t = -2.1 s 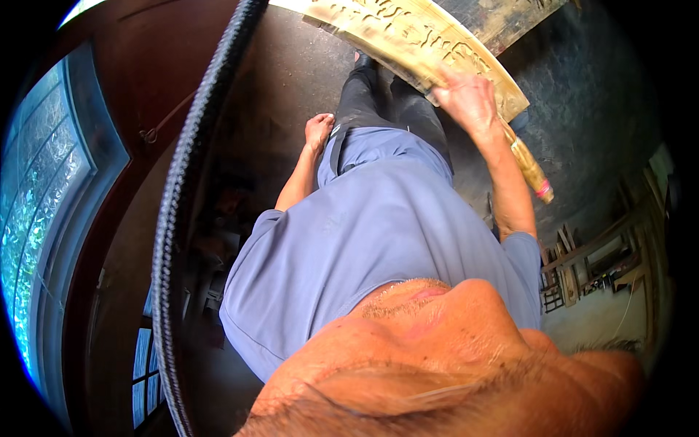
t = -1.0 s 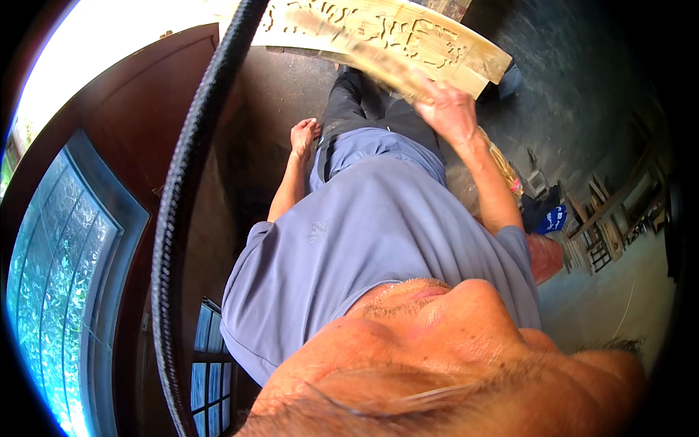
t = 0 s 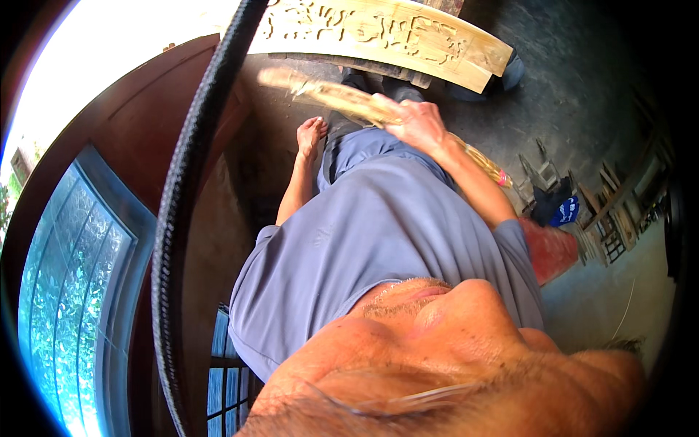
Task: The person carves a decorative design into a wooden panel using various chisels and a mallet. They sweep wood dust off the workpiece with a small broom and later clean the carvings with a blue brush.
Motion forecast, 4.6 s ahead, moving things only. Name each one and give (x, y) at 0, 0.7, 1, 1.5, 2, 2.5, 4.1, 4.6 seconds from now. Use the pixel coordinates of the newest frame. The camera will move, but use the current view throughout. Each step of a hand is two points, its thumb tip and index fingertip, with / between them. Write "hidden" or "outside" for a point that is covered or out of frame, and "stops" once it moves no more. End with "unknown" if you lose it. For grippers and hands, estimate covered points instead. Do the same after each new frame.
straw hand broom: (393, 116) (387, 94) (334, 46) (321, 94) (356, 55) (302, 81) (504, 153) (355, 97)
left hand: (321, 118)/(322, 118) (323, 122)/(326, 123) (312, 127)/(315, 127) (329, 154)/(332, 154) (332, 126)/(336, 126) (315, 134)/(319, 134) (295, 122)/(296, 125) (290, 131)/(290, 132)
right hand: (387, 128)/(380, 101) (383, 106)/(384, 87) (316, 51)/(302, 30) (310, 106)/(288, 103) (356, 61)/(338, 47) (301, 88)/(277, 63) (495, 133)/(507, 136) (353, 106)/(339, 83)

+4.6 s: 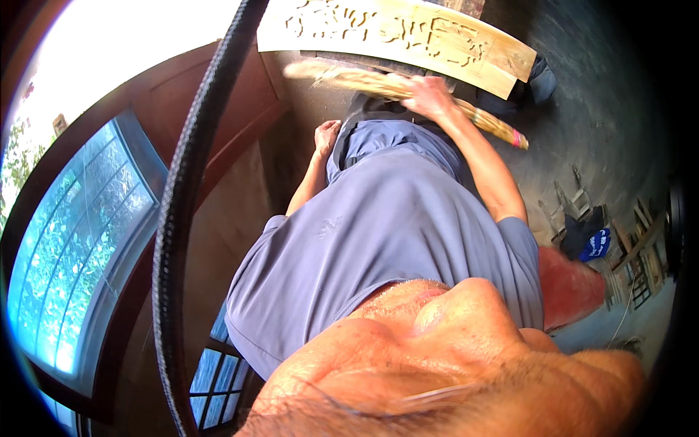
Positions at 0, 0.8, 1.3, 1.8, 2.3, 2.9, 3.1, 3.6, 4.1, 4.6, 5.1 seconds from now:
straw hand broom: (410, 92) (382, 101) (408, 76) (372, 75) (506, 83) (499, 66) (428, 67) (394, 21) (487, 45) (433, 73) (523, 126)
left hand: (339, 121)/(339, 123) (342, 138)/(344, 141) (354, 153)/(358, 156) (352, 142)/(353, 146) (351, 136)/(353, 140) (354, 144)/(356, 148) (361, 145)/(364, 148) (361, 136)/(363, 138) (357, 144)/(359, 148) (352, 127)/(355, 129) (352, 133)/(353, 135)
right hand: (406, 100)/(394, 76) (380, 105)/(369, 88) (395, 81)/(385, 70) (369, 83)/(355, 65) (479, 71)/(486, 56) (479, 58)/(479, 41) (412, 71)/(412, 62) (373, 22)/(370, 9) (464, 46)/(474, 40) (414, 74)/(404, 51) (513, 108)/(522, 104)

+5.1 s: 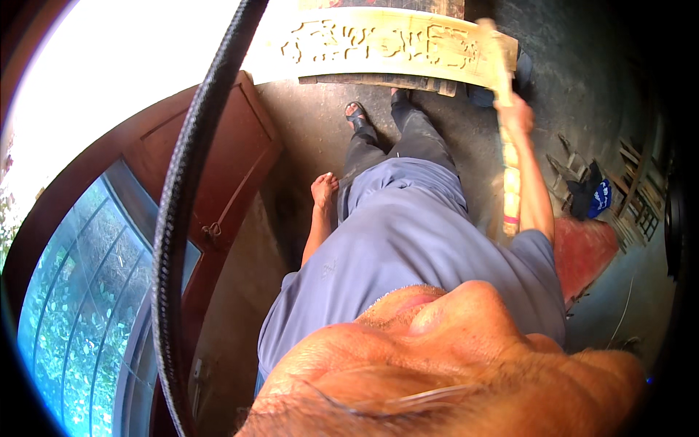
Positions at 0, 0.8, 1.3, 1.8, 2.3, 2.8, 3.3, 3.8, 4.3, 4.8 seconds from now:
straw hand broom: (509, 120) (525, 178) (422, 131) (350, 97) (390, 58) (378, 96) (358, 135) (306, 161) (288, 167) (284, 172)
left hand: (331, 172)/(333, 174) (321, 173)/(322, 174) (319, 166)/(322, 166) (326, 211)/(330, 212) (348, 213)/(349, 211) (346, 222)/(346, 221) (350, 201)/(325, 194) (285, 189)/(286, 193) (251, 188)/(256, 188) (337, 167)/(337, 166)
right hand: (495, 103)/(503, 96) (525, 170)/(531, 169) (416, 147)/(409, 126) (329, 133)/(322, 125) (370, 94)/(372, 78) (353, 130)/(344, 115) (322, 154)/(327, 160) (357, 125)/(362, 123) (460, 142)/(461, 142) (434, 127)/(433, 126)

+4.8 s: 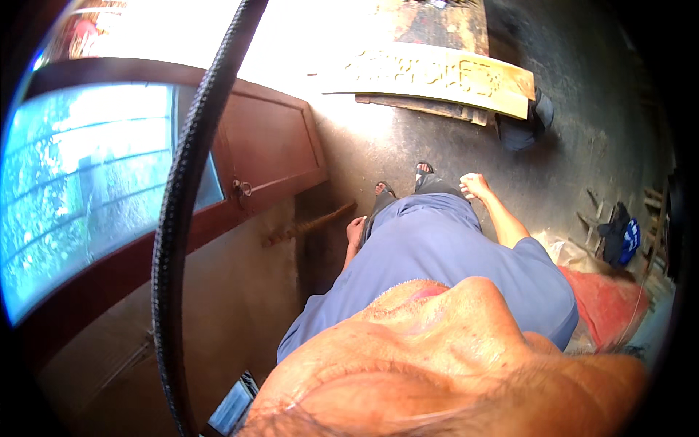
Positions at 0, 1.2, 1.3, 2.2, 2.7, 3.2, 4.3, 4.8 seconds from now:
low stool covered with dark cloth: (524, 122) (524, 122) (524, 122) (524, 122) (524, 122) (524, 122) (524, 122) (525, 108)
left hand: (365, 215)/(365, 216) (438, 121)/(432, 126) (446, 116)/(439, 121) (513, 123)/(509, 129) (546, 163)/(540, 168) (532, 141)/(530, 146) (470, 62)/(466, 63) (470, 66)/(468, 68)
right hand: (460, 180)/(459, 180) (481, 241)/(481, 239) (489, 232)/(488, 232) (582, 187)/(579, 187) (591, 120)/(588, 121) (582, 89)/(580, 88) (547, 110)/(544, 110) (539, 115)/(536, 113)

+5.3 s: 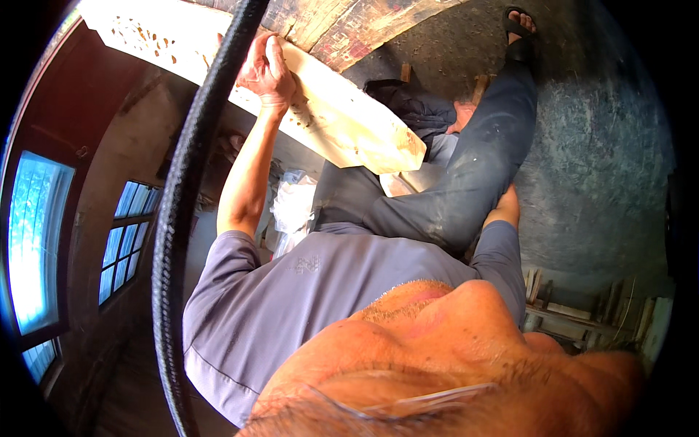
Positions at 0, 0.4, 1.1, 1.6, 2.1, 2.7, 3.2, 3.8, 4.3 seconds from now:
carved wooden panel: (249, 68) (249, 68) (249, 68) (190, 53) (214, 48) (191, 49) (109, 61) (78, 73) (78, 73)
low stool covered with dark cloth: (415, 109) (450, 130) stops
left hand: (280, 40)/(283, 36) (281, 35)/(283, 30) (266, 19)/(263, 13) (261, 24)/(252, 24) (259, 20)/(251, 14) (260, 53)/(233, 33) outside unknown
right hand: (462, 110)/(469, 100) (476, 106)/(482, 94) (563, 148)/(564, 127) (451, 165)/(470, 139) (387, 159)/(411, 132) (344, 182)/(361, 169) unknown

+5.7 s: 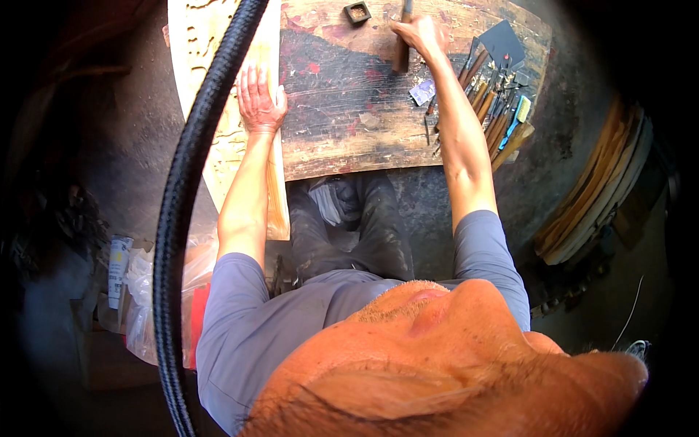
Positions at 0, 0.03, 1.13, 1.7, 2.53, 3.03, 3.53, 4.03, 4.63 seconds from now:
bunch of wide wood-handled chisels: (403, 38) (398, 36) (386, 46) stops
bunch of wood-handled chisels: (473, 70) (473, 70) (471, 66) (469, 67) (472, 75) (459, 31) (414, 46) (408, 51) (408, 51)
small purple-white packet: (423, 92) (423, 92) (423, 92) (423, 92) (423, 92) (423, 92) (423, 92) (423, 89) (479, 51)
right hand: (392, 27)/(407, 37) (387, 25)/(402, 34) (452, 65)/(469, 72) (453, 76)/(462, 81) (465, 78)/(476, 85) (457, 35)/(464, 28) (421, 33)/(427, 27) (420, 94)/(437, 82) (476, 57)/(473, 60)

